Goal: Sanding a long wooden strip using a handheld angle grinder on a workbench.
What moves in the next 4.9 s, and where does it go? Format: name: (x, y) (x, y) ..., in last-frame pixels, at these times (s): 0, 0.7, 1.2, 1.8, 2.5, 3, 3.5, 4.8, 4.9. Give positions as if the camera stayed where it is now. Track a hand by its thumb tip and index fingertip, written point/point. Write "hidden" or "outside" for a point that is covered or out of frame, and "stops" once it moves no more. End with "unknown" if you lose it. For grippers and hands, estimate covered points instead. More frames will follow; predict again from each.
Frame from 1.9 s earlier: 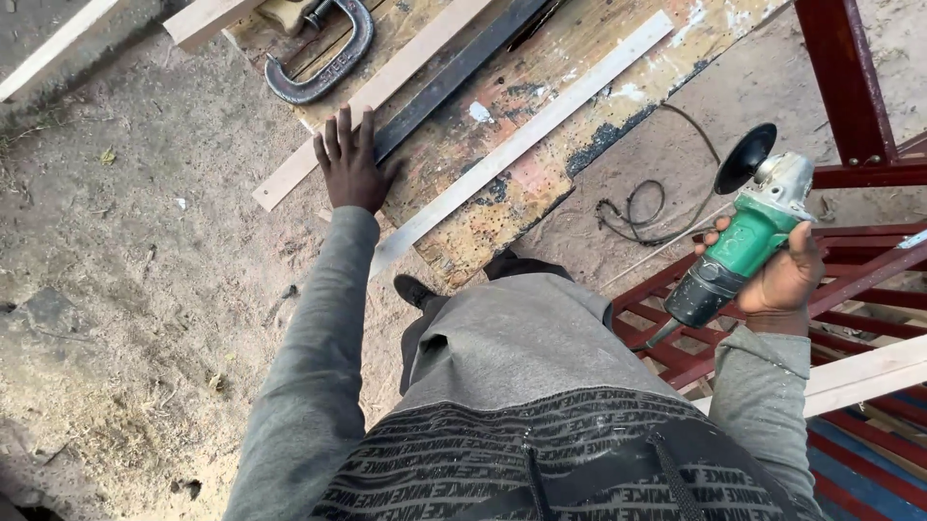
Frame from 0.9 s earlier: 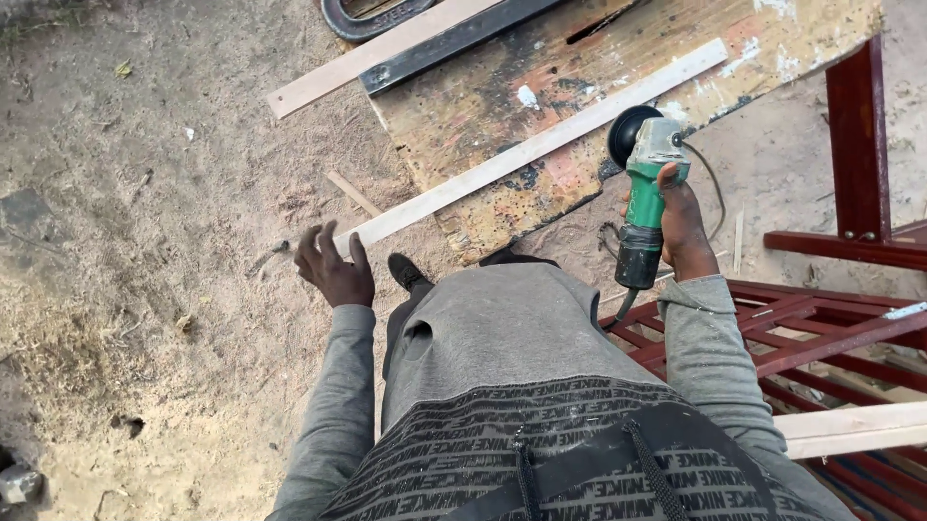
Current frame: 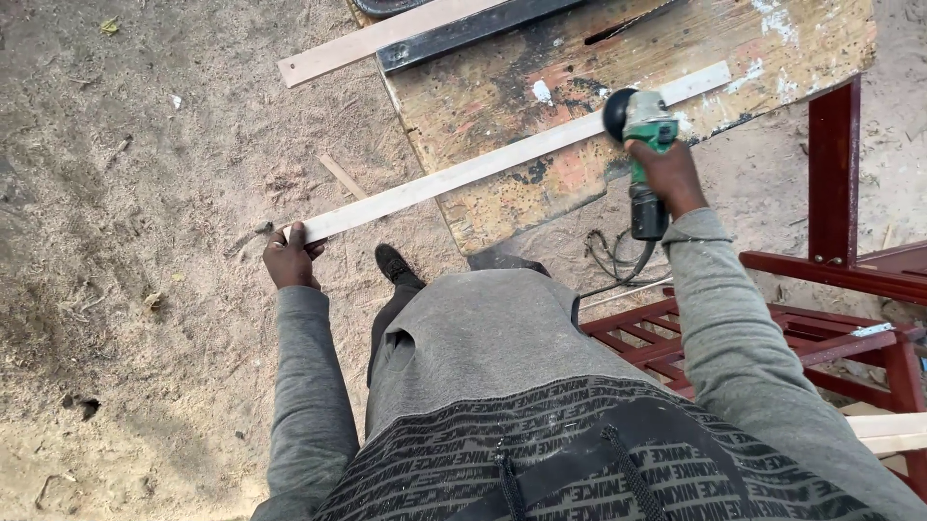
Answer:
green angle grinder: (649, 149) (645, 139) (552, 165) (694, 138) (608, 152) (685, 130) (593, 157) (600, 181) (649, 178)
long pale wooden strip: (504, 158) (513, 153) (523, 156) (515, 158) (528, 150) (598, 121) (584, 128) (613, 150) (619, 146)
left hand: (294, 223)/(295, 226) (288, 219)/(288, 223) (291, 216)/(291, 218) (283, 219)/(285, 225) (294, 219)/(293, 223) (373, 195)/(376, 194) (379, 197)/(382, 190) (442, 174)/(440, 156) (439, 176)/(434, 158)
right hand: (622, 149)/(639, 152) (615, 144)/(631, 148) (537, 187)/(551, 172) (670, 147)/(675, 149) (585, 168)/(597, 160) (655, 136)/(667, 140) (564, 178)/(588, 172) (572, 195)/(595, 189) (615, 193)/(638, 186)

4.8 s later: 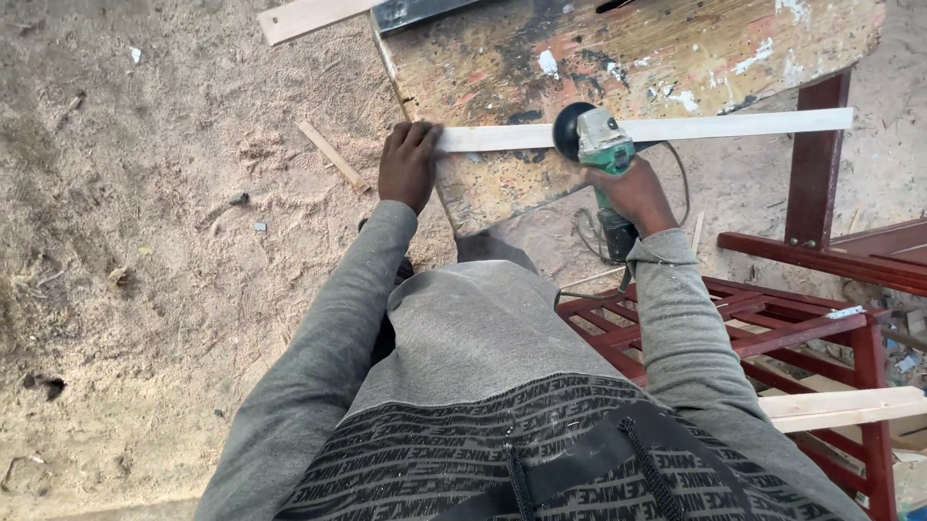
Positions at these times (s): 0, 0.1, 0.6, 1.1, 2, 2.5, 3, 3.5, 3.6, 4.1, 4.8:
green angle grinder: (607, 162) (656, 161) (555, 148) (732, 106) (508, 162) (682, 131) (628, 124) (528, 153) (545, 144) (668, 119) (742, 102)
long pale wooden strip: (630, 132) (632, 128) (524, 124) (505, 133) (549, 115) (557, 122) (537, 117) (549, 117) (542, 117) (548, 115) (531, 113)
left hand: (439, 148)/(438, 129) (435, 151)/(431, 131) (310, 199)/(290, 178) (281, 214)/(274, 185) (338, 188)/(327, 182) (339, 194)/(329, 190) (323, 187)/(317, 184) (307, 192)/(322, 180) (307, 190)/(320, 180) (324, 186)/(317, 183) (321, 183)/(317, 169)
right hand: (579, 177)/(600, 170) (621, 176)/(643, 168) (535, 171)/(552, 154) (708, 109)/(715, 104) (491, 188)/(514, 177) (659, 135)/(670, 138) (603, 144)/(616, 144) (509, 175)/(525, 153) (526, 166)/(542, 141) (642, 130)/(653, 128) (723, 99)/(734, 96)

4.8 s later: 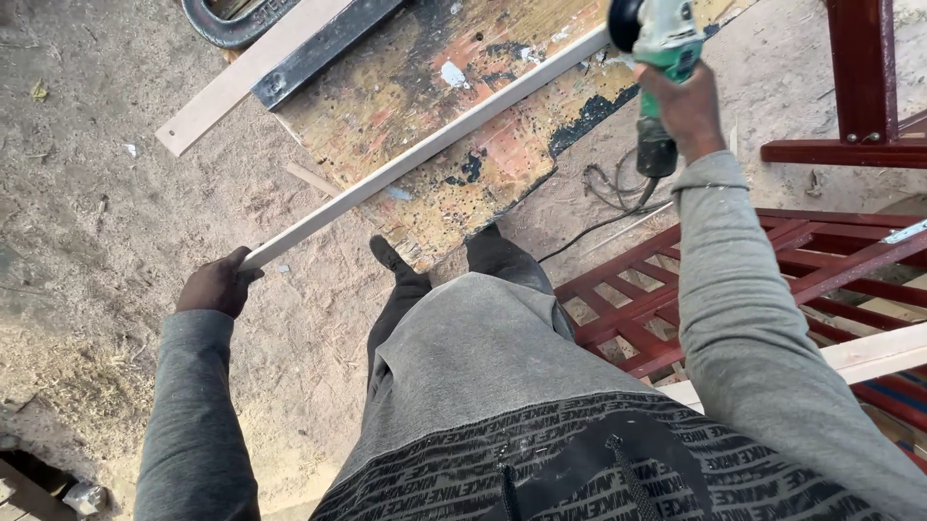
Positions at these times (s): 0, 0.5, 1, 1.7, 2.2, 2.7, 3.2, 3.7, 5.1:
green angle grinder: (665, 67) (517, 133) (637, 87) (472, 196) (614, 116) (438, 196) (555, 125) (512, 167) (530, 116)
long pale wooden strip: (452, 132) (449, 130) (456, 131) (463, 137) (462, 143) (461, 144) (440, 154) (453, 140) (397, 160)
left hand: (257, 274)/(253, 261) (252, 268)/(247, 248) (257, 268)/(251, 260) (238, 284)/(239, 270) (253, 286)/(251, 277) (260, 283)/(247, 273) (279, 287)/(245, 268) (252, 265)/(257, 263) (199, 302)/(196, 294)
right hand: (639, 72)/(658, 58) (493, 159)/(516, 137) (609, 93)/(628, 84) (456, 223)/(481, 206) (582, 128)/(608, 129) (423, 225)/(449, 205) (528, 139)/(549, 129) (478, 193)/(509, 177) (510, 147)/(527, 134)

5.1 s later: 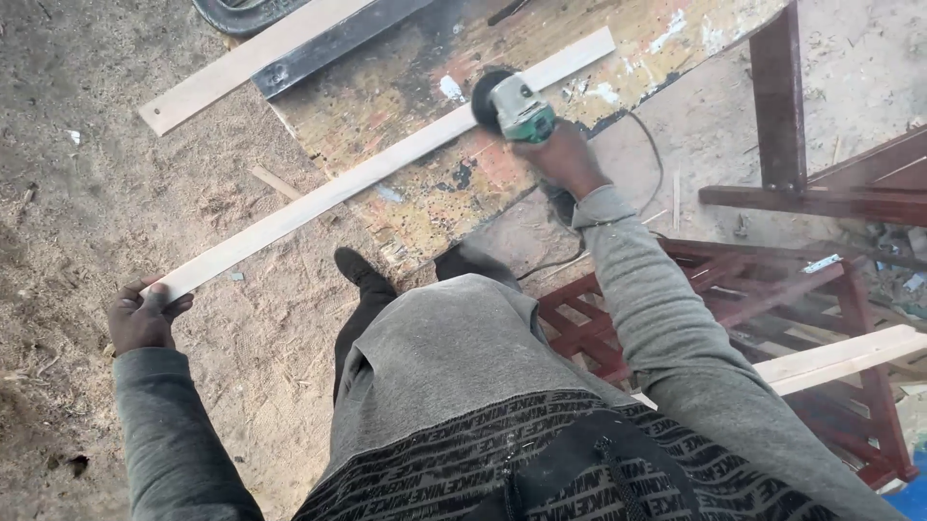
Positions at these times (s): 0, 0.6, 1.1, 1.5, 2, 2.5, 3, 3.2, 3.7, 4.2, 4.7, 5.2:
green angle grinder: (530, 124) (587, 85) (471, 146) (455, 162) (416, 186) (545, 119) (628, 86) (503, 154) (554, 133) (573, 132) (475, 197) (673, 110)
long pale wooden strip: (388, 162) (377, 162) (401, 152) (468, 113) (482, 108) (459, 136) (444, 146) (447, 150) (453, 157) (454, 156) (453, 157) (452, 164)
left hand: (164, 289)/(162, 281) (157, 284)/(155, 277) (170, 282)/(171, 276) (283, 237)/(283, 230) (315, 243)/(300, 227) (266, 280)/(247, 274) (237, 287)/(224, 288) (244, 285)/(229, 283) (246, 285)/(236, 286) (244, 281)/(239, 280) (235, 282)/(237, 271) (234, 288)/(235, 270)
right hand: (510, 151)/(524, 142) (563, 105)/(578, 112) (447, 175)/(475, 158) (424, 193)/(460, 171) (393, 218)/(415, 196) (516, 141)/(541, 128) (602, 95)/(619, 85) (483, 180)/(502, 158) (529, 161)/(556, 138) (542, 149)/(564, 136) (462, 228)/(483, 197) (642, 114)/(663, 117)

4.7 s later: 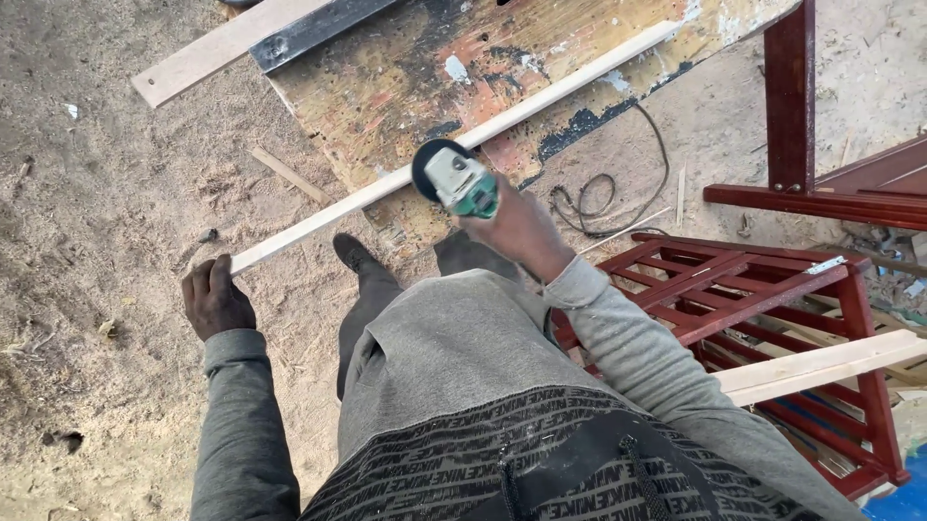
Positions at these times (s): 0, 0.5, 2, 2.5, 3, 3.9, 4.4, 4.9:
green angle grinder: (471, 191) (677, 109) (638, 98) (593, 106) (421, 203) (712, 165) (727, 235) (690, 222)
long pale wooden strip: (452, 149) (450, 157) (446, 143) (447, 142) (464, 139) (476, 127) (325, 164) (144, 207)
left hand: (225, 269)/(227, 258) (224, 275)/(225, 257) (222, 278)/(228, 263) (217, 292)/(224, 284) (284, 290)/(271, 284) (529, 124)/(507, 86) unknown
right hand: (456, 223)/(479, 191) (645, 111)/(666, 116) (614, 99)/(624, 88) (563, 120)/(586, 101) (416, 232)/(434, 200) (697, 150)/(697, 156) (711, 225)/(708, 229) (671, 213)/(676, 209)

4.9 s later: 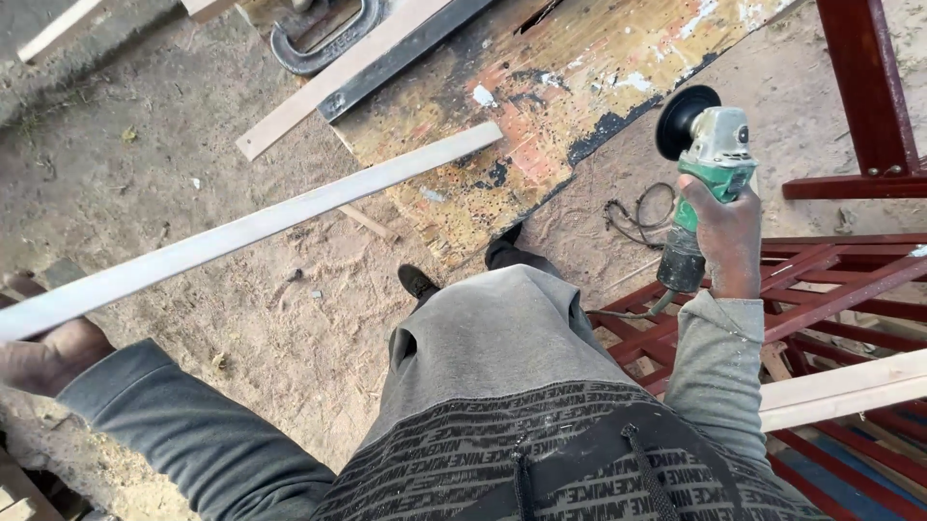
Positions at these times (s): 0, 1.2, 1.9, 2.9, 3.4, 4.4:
green angle grinder: (707, 188) (588, 114) (591, 120) (459, 223) (624, 109) (624, 113)
long pale wooden strip: (239, 233) (402, 224) (398, 238) (412, 222) stops
left hand: outside (258, 304)/(266, 302) (266, 330)/(271, 318) (270, 318)/(275, 320) (276, 324)/(278, 324) (287, 307)/(290, 310)
right hand: (683, 181)/(693, 179) (563, 136)/(579, 132) (566, 142)/(578, 138) (456, 247)/(473, 214) (591, 127)/(610, 116) (594, 132)/(609, 118)

